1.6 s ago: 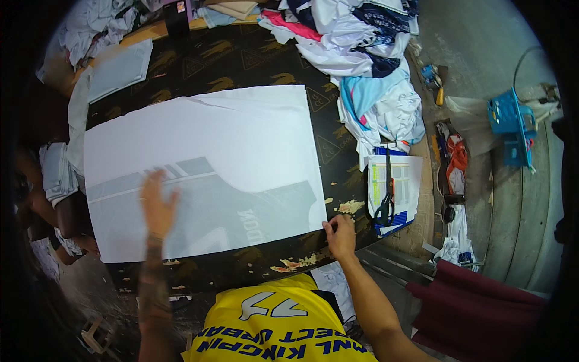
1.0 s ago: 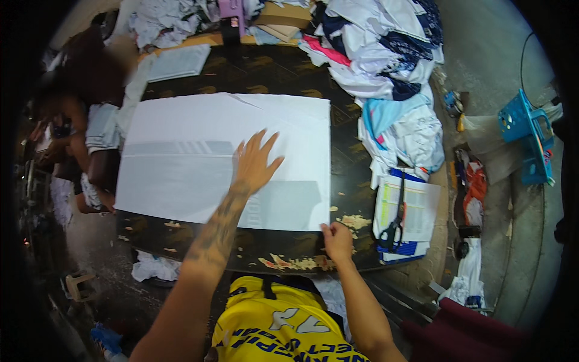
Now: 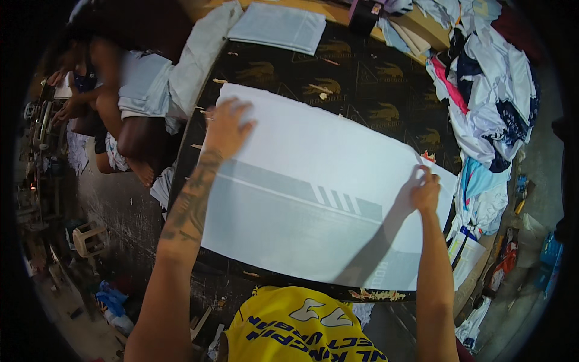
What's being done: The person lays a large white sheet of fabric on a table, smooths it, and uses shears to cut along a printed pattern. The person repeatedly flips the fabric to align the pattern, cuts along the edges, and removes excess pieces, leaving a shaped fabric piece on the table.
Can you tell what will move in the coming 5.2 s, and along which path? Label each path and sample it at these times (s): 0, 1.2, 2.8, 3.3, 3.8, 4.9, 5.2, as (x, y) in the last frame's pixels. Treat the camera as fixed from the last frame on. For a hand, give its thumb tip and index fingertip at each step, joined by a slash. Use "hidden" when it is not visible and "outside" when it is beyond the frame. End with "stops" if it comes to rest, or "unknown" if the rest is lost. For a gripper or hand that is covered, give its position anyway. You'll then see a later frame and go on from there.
white fabric sheet with faint grey jersey print: (317, 195) (358, 205) (328, 206) (328, 206) (328, 206) hidden hidden
white fabric with navy Phantom jersey print: hidden hidden (440, 253) (297, 277) (290, 294) (304, 203) (300, 197)
left hand: (254, 129)/(252, 110) (423, 187)/(431, 168) unknown
right hand: (416, 192)/(418, 169) (393, 283)/(395, 288) unknown

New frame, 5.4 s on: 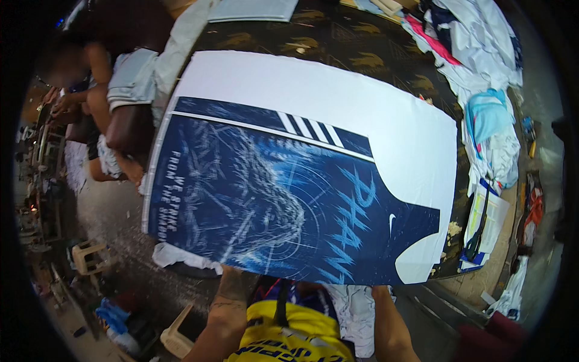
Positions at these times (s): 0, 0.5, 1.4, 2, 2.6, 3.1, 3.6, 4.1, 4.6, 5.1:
white fabric with navy Phantom jersey print: (303, 172) (307, 209) (321, 173) (319, 167) (344, 157) (303, 155) (309, 146) (293, 150) (306, 154) (312, 157)
left hand: (236, 242)/(250, 240) (170, 278)/(163, 270) (222, 64)/(215, 65) (248, 54)/(236, 42) (420, 201)/(428, 170) (178, 179)/(163, 165) (211, 82)/(210, 68) (161, 191)/(156, 197) (140, 176)/(139, 177) (152, 192)/(150, 193)
right hand: (373, 269)/(375, 268) (382, 324)/(388, 317) (457, 158)/(456, 169) (448, 141)/(454, 144) (420, 256)/(427, 257) (429, 253)/(434, 261) (434, 261)/(441, 267) (446, 254)/(449, 258) (462, 248)/(464, 255) (453, 253)/(455, 258)

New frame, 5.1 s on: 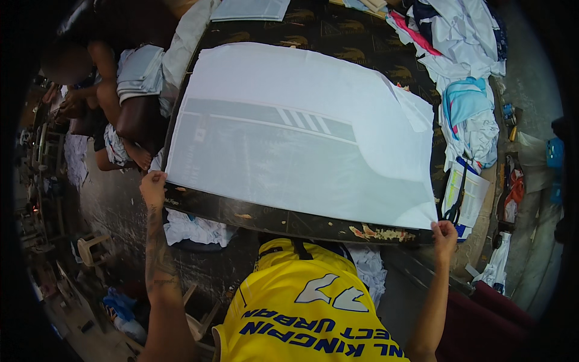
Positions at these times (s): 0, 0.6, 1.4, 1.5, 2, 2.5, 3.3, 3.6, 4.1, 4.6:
white fabric with navy Phantom jersey print: (303, 136) (356, 144) (393, 146) (388, 145) (363, 153) (364, 142) (307, 136) (288, 122) (270, 135) (268, 136)
left hand: (164, 173)/(162, 174) (355, 161)/(359, 146) (404, 198)/(414, 181) (371, 221)/(376, 206) (311, 212)/(315, 201) (391, 126)/(394, 113) (238, 84)/(232, 75) (179, 125)/(175, 123) (179, 183)/(174, 185) (172, 186)/(169, 186)
right hand: (433, 223)/(435, 227) (411, 225)/(415, 222) (412, 218)/(415, 227) (418, 200)/(420, 209) (409, 223)/(408, 231) (403, 227)/(406, 233) (385, 131)/(378, 111) (382, 162)/(384, 156) (342, 222)/(346, 230) (355, 212)/(354, 224)

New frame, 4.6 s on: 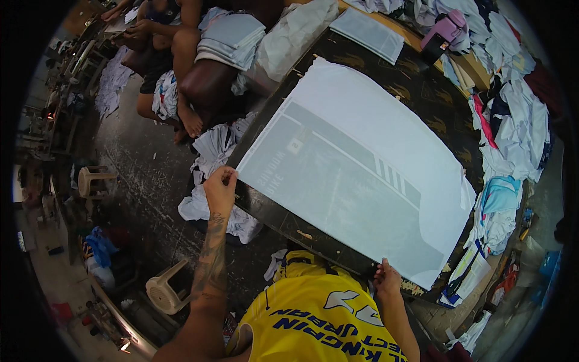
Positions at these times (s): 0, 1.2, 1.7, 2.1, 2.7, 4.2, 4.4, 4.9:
white fabric with navy Phantom jersey print: (357, 172) (427, 218) (420, 223) (418, 231) (419, 222) (421, 219) (423, 217) (422, 222)
large shears with dark green handles: (462, 276) (453, 284) (390, 315) (400, 298) (395, 289) (420, 289) (422, 285) (421, 285)
left hand: (233, 174)/(229, 172) (436, 251)/(441, 245) (402, 273)/(404, 270) (404, 274)/(407, 270) (403, 265)/(406, 268) (405, 273)/(415, 269) stops
right hand: (386, 258)/(381, 267) (439, 292)/(438, 294) (370, 318)/(372, 314) (374, 311)/(369, 308) (369, 291)/(356, 296) (405, 309)/(399, 310) (407, 306)/(402, 307) (402, 305)/(404, 314)

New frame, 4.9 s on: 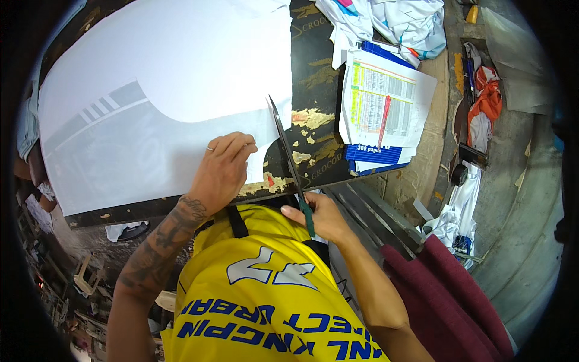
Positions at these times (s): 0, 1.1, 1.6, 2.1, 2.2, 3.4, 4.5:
white fabric with navy Phantom jersey print: (167, 104) (169, 118) (172, 119) (170, 120) (170, 119) (141, 115) (117, 118)
large shears with dark green handles: (292, 167) (317, 106) (316, 103) (291, 108) (290, 108) (185, 140) (190, 67)
left hand: (241, 167)/(253, 150) (288, 168)/(278, 144) (289, 167)/(279, 143) (292, 167)/(282, 142) (292, 167)/(282, 143) (195, 211)/(200, 194) (161, 134)/(153, 109)
right hand: (283, 211)/(303, 218) (360, 129)/(372, 106) (356, 133)/(368, 110) (331, 136)/(348, 111) (330, 138)/(348, 113) (172, 190)/(209, 190) (212, 85)/(239, 58)

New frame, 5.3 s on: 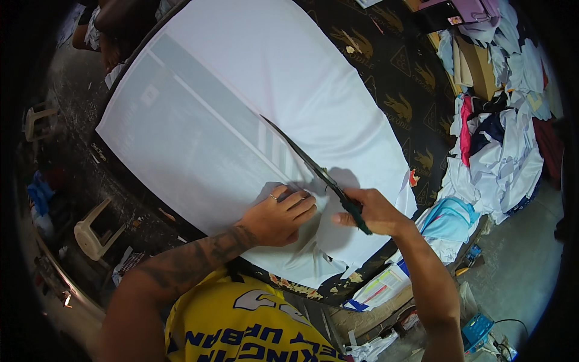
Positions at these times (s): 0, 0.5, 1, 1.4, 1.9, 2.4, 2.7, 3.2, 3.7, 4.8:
white fabric with navy Phantom jersey print: (253, 149) (245, 133) (241, 126) (246, 128) (200, 138) (241, 194) (265, 198) (267, 188) (257, 169) (255, 172)
large shears with dark green handles: (321, 174) (296, 143) (271, 111) (240, 83) (277, 101) (272, 302) (253, 296) (242, 283) (247, 264) (265, 264)
large white fabric offcut: hidden hidden hidden hidden (300, 63) (385, 252) (294, 360) hidden hidden hidden
left hand: (295, 230)/(311, 209) (300, 231)/(313, 212) (304, 241)/(317, 216) (308, 240)/(322, 218) (271, 162)/(275, 123) (366, 279)/(380, 267) (334, 277)/(349, 273) (316, 258)/(324, 255) (279, 256)/(283, 253) (279, 244)/(297, 234)
right hand: (329, 220)/(351, 213) (302, 193)/(336, 187) (274, 164)/(316, 158) (245, 131)/(288, 125) (267, 158)/(304, 166) (250, 307)/(243, 316) (229, 303)/(223, 309) (212, 287)/(209, 287) (219, 269)/(213, 265) (253, 263)/(230, 266)

